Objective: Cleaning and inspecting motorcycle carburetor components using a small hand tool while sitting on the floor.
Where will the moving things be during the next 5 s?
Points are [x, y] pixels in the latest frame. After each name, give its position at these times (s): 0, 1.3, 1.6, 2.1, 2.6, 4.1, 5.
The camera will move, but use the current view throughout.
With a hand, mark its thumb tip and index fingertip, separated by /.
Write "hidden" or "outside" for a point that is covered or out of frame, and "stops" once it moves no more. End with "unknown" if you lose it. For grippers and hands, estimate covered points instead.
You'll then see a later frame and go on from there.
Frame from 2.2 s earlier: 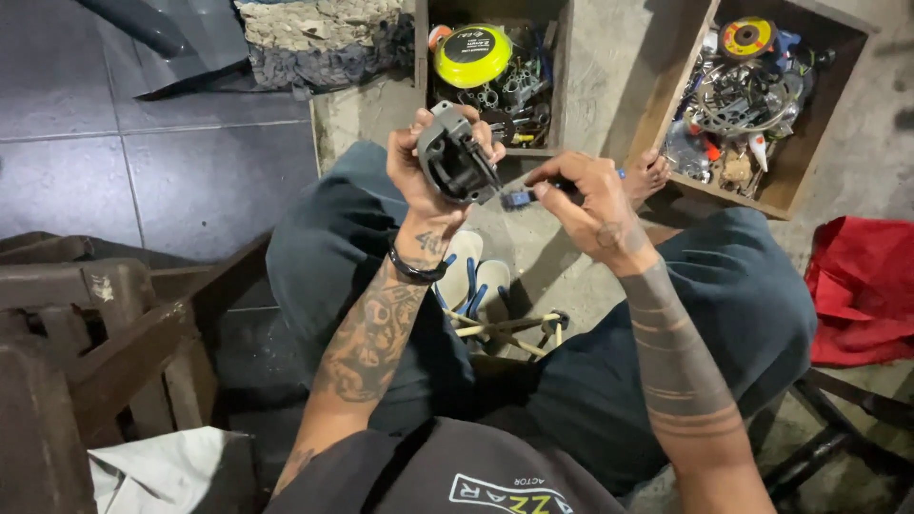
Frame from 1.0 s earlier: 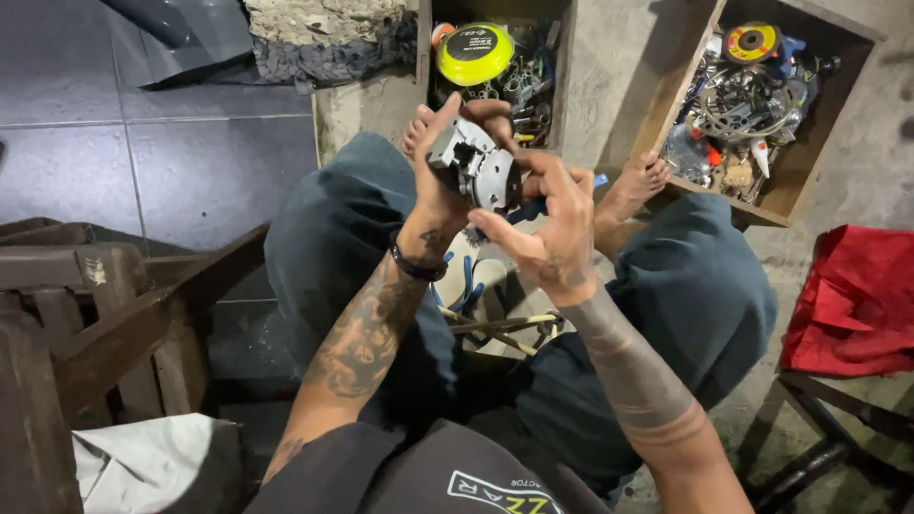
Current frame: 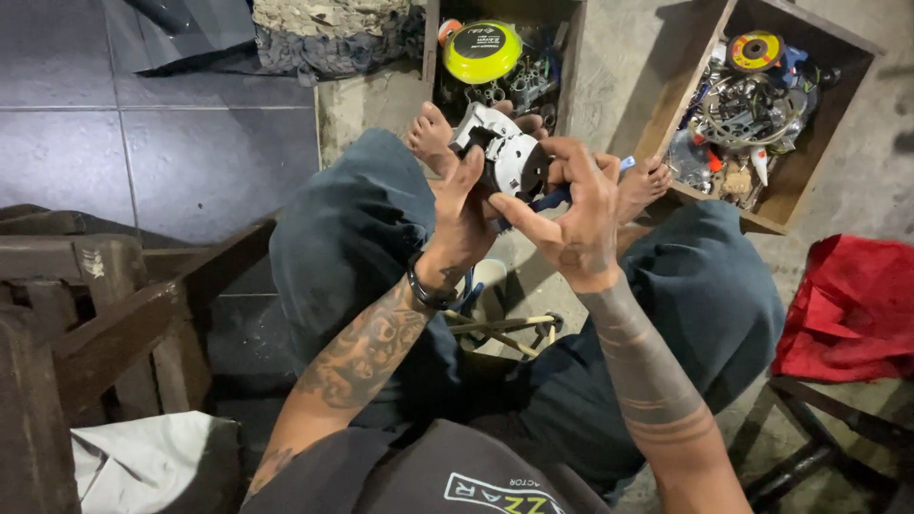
gray metal carburetor assembly: [501, 151] [485, 146] [489, 147] [484, 151] [483, 160] [485, 162] [489, 149]
small blue brush: [563, 194] [551, 180] [550, 185] [540, 188] stops
left hand: [488, 148]/[521, 113] [463, 135]/[494, 116] [464, 148]/[488, 146] [469, 130]/[493, 130] [469, 132]/[479, 143] [469, 152]/[493, 133] [472, 149]/[499, 110]
right hand: [494, 203]/[541, 148] [463, 203]/[523, 128] [465, 205]/[529, 138] [466, 202]/[521, 149] [475, 208]/[512, 150] [481, 203]/[508, 150] [475, 193]/[522, 149]

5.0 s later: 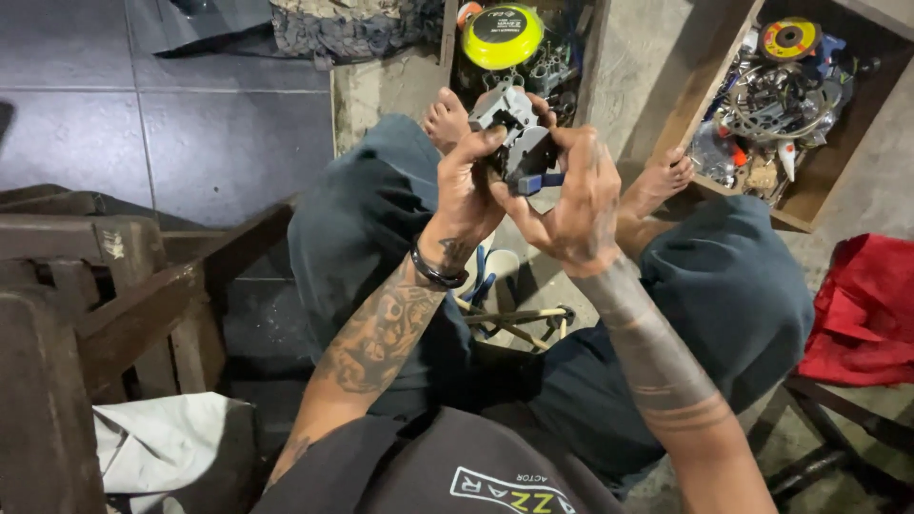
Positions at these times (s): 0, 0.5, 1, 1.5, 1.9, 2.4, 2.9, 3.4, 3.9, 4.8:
gray metal carburetor assembly: [516, 136] [517, 133] [519, 142] [512, 133] [518, 133] [515, 131] [521, 134] [517, 132] [537, 140] [606, 174]
small blue brush: [560, 178] [566, 171] [569, 176] [562, 168] [570, 171] [566, 170] [566, 175] [562, 168] [576, 187] [624, 216]
left hand: [498, 135]/[528, 95] [502, 134]/[530, 94] [496, 130]/[513, 130] [503, 145]/[519, 94] [501, 136]/[529, 104] [505, 134]/[522, 95] [515, 156]/[528, 97] [515, 157]/[521, 87] [535, 150]/[543, 99] [596, 188]/[616, 130]
right hand: [499, 180]/[549, 136] [501, 180]/[553, 135] [504, 187]/[544, 130] [504, 181]/[553, 136] [502, 187]/[549, 126] [504, 183]/[550, 130] [511, 185]/[553, 132] [511, 182]/[548, 134] [528, 194]/[566, 150] [581, 216]/[606, 177]

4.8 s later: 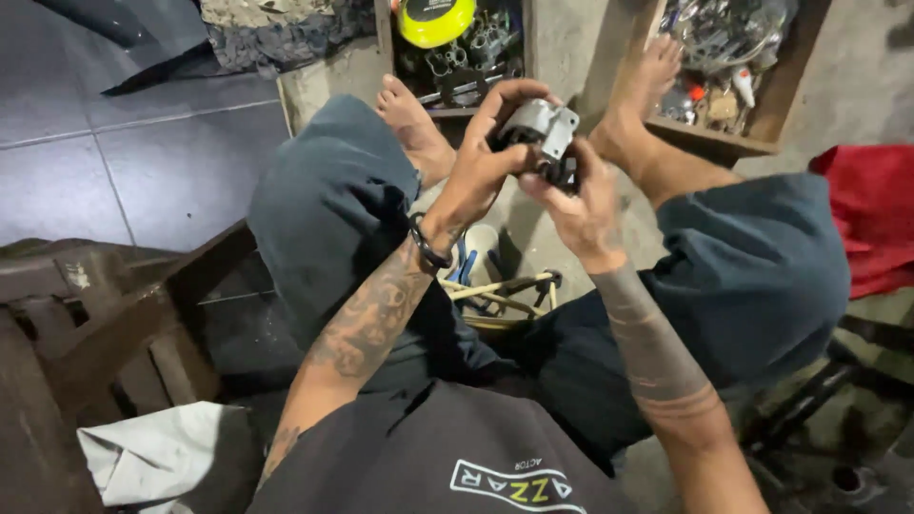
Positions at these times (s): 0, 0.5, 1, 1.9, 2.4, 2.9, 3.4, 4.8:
gray metal carburetor assembly: [543, 138] [523, 136] [498, 154] [501, 169] [548, 151] [550, 47] [448, 64] [410, 63]
small blue brush: [571, 177] [566, 175] [553, 187] [533, 207] [558, 162] [587, 108] [519, 128] [496, 73]
left hand: [532, 155]/[540, 93] [513, 159]/[516, 88] [510, 187]/[501, 113] [510, 178]/[504, 117] [546, 175]/[558, 96] [547, 58]/outside [432, 58]/[439, 13] [376, 55]/[414, 20]
right hand: [530, 185]/[548, 141] [504, 199]/[542, 148] [487, 214]/[516, 156] [482, 227]/[519, 181] [520, 214]/[561, 155] [534, 137]/[582, 47] [669, 4]/[648, 12] [431, 123]/[457, 53]

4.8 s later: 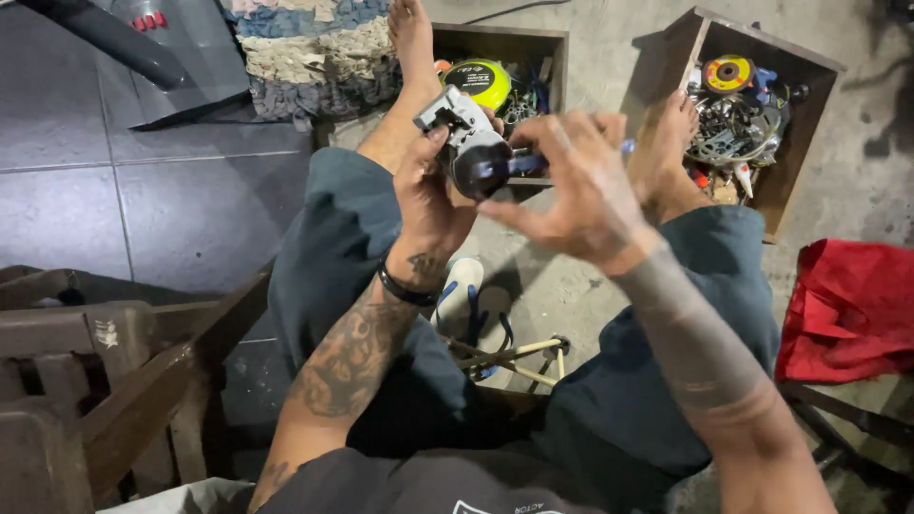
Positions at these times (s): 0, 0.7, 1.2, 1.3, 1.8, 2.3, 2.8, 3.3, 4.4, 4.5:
gray metal carburetor assembly: [468, 143] [484, 142] [471, 130] [475, 133] [476, 136] [475, 137] [477, 139] [475, 140] [491, 146] [490, 146]
small blue brush: [551, 160] [536, 174] [560, 154] [552, 167] [546, 169] [539, 175] [539, 174] [540, 177] [552, 176] [552, 177]
left hand: [438, 134]/[476, 105] [463, 146]/[478, 100] [444, 129]/[474, 91] [447, 130]/[478, 96] [447, 136]/[476, 89] [448, 136]/[475, 88] [451, 138]/[478, 90] [445, 138]/[475, 92] [467, 148]/[486, 100] [469, 151]/[487, 99]
right hand: [482, 199]/[514, 138] [469, 199]/[525, 160] [490, 197]/[532, 127] [471, 201]/[519, 132] [473, 204]/[503, 120] [491, 203]/[496, 117] [464, 200]/[503, 119] [479, 198]/[502, 122] [467, 195]/[527, 146] [466, 194]/[531, 149]

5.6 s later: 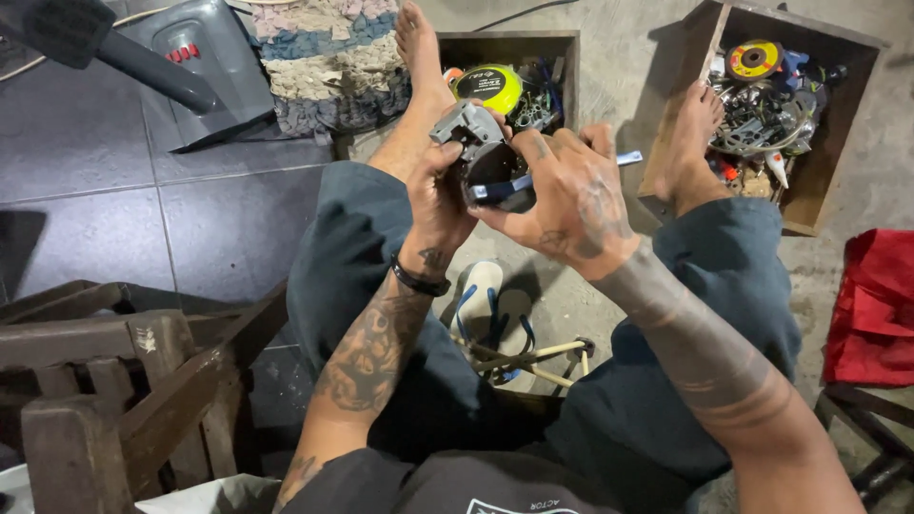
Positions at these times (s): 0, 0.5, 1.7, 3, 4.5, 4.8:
small blue brush: [551, 177] [551, 176] [547, 176] [586, 174] [592, 168] [594, 154]
left hand: [454, 149]/[475, 103] [456, 150]/[476, 108] [456, 140]/[482, 115] [459, 145]/[489, 122] [464, 148]/[500, 125] [457, 148]/[485, 120]
right hand: [479, 211]/[512, 146] [472, 206]/[501, 135] [485, 214]/[503, 135] [529, 179]/[532, 157] [549, 173]/[551, 155] [546, 161]/[551, 142]

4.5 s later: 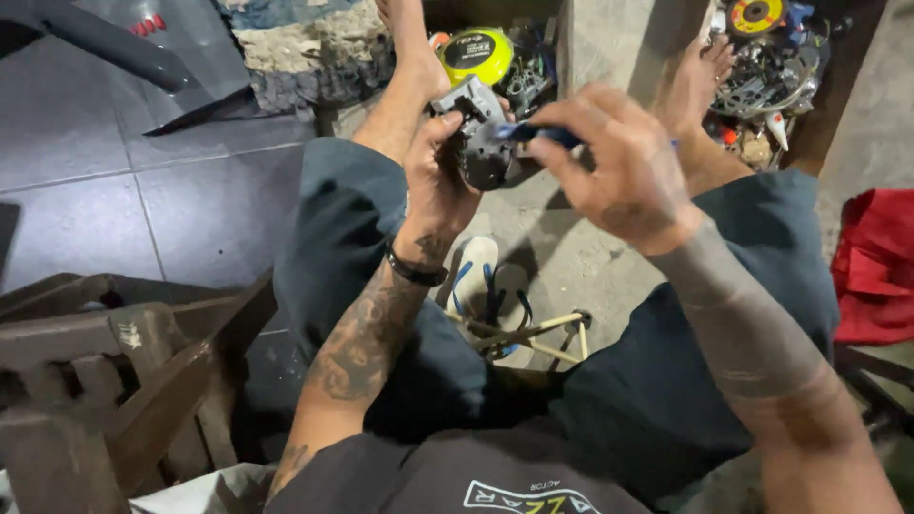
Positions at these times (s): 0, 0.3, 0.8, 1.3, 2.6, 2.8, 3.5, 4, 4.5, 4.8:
gray metal carburetor assembly: [476, 134] [468, 133] [476, 137] [480, 142] [524, 209] [529, 217] [532, 212] [527, 181] [526, 179] [529, 168]
small blue brush: [583, 137] [585, 122] [573, 158] [586, 138] [617, 203] [624, 208] [619, 212] [597, 203] [603, 188] [620, 169]
left hand: [450, 121]/[486, 96] [442, 122]/[470, 91] [447, 122]/[482, 103] [459, 127]/[486, 105] [516, 192]/[526, 177] [524, 200]/[535, 184] [527, 191]/[539, 181] [517, 171]/[530, 147] [514, 177]/[520, 147] [516, 167]/[520, 142]
right hand: [538, 144]/[540, 124] [534, 131]/[540, 111] [533, 159]/[535, 146] [532, 150]/[537, 128] [580, 205]/[581, 191] [590, 207]/[589, 200] [580, 212]/[582, 201] [564, 206]/[564, 192] [566, 192]/[566, 178] [582, 167]/[585, 156]

